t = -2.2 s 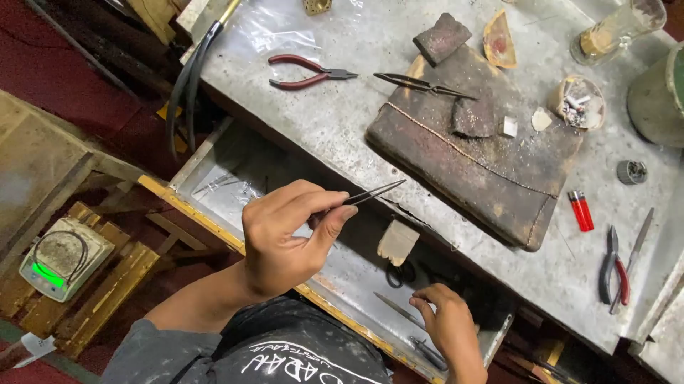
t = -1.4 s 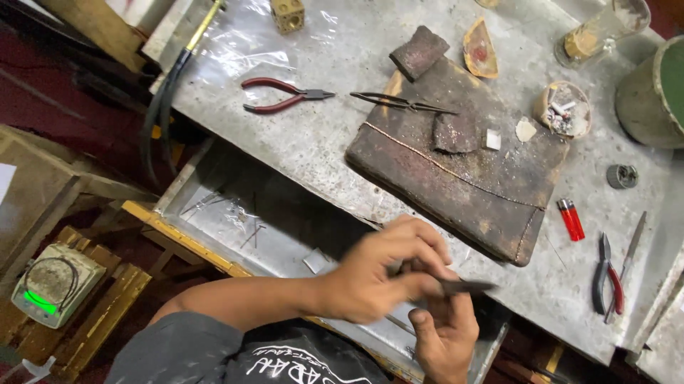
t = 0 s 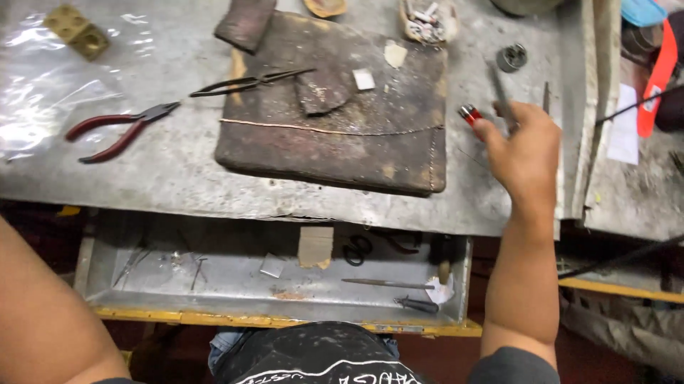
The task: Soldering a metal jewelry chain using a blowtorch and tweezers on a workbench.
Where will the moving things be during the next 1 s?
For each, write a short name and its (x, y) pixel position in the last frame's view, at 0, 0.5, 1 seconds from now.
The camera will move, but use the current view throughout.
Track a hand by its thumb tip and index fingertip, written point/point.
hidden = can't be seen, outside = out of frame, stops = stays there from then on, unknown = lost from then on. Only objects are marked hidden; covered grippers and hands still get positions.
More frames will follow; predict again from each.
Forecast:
metal tweezers: (502, 96) (535, 93) (418, 71)
red lighter: (474, 119) (487, 120) (370, 104)
right hand: (481, 122)/(492, 110) (488, 118)/(495, 82) (389, 102)/(388, 85)

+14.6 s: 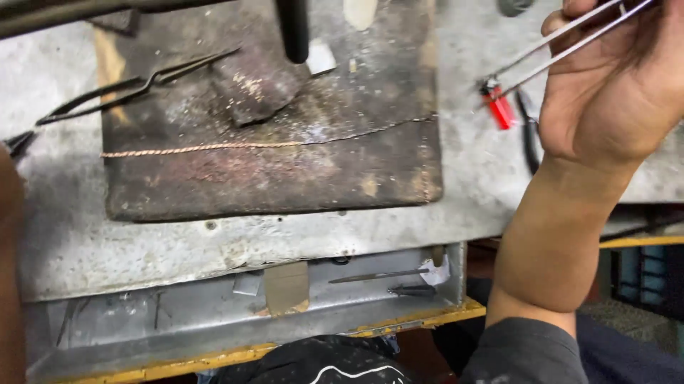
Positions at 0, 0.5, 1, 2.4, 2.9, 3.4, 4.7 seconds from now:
metal tweezers: (572, 41) (528, 74) (532, 138) (537, 57) (439, 56) (464, 42) (476, 40)
red lighter: (497, 105) (497, 105) (508, 101) (499, 74) hidden hidden hidden
brass blowtorch: hidden hidden (94, 24) outside (280, 41) (224, 72) (229, 78)
right hand: outside (486, 96)/(507, 91) (513, 77)/(495, 90) outside (463, 28)/(463, 32) (445, 40)/(447, 45) (476, 37)/(458, 37)

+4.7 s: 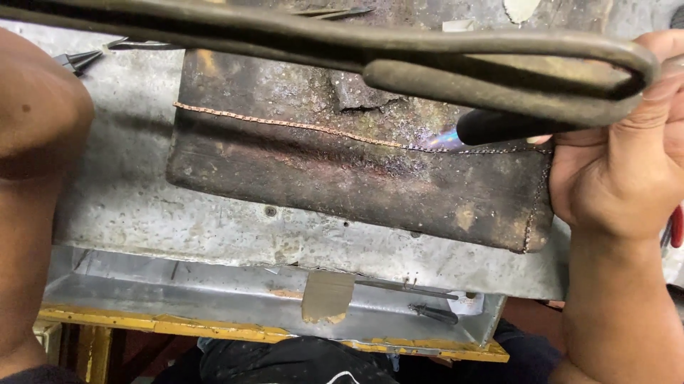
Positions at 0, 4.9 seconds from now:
metal tweezers: (668, 77) (650, 50)
right hand: (676, 73)/(636, 64) outside/(682, 32)

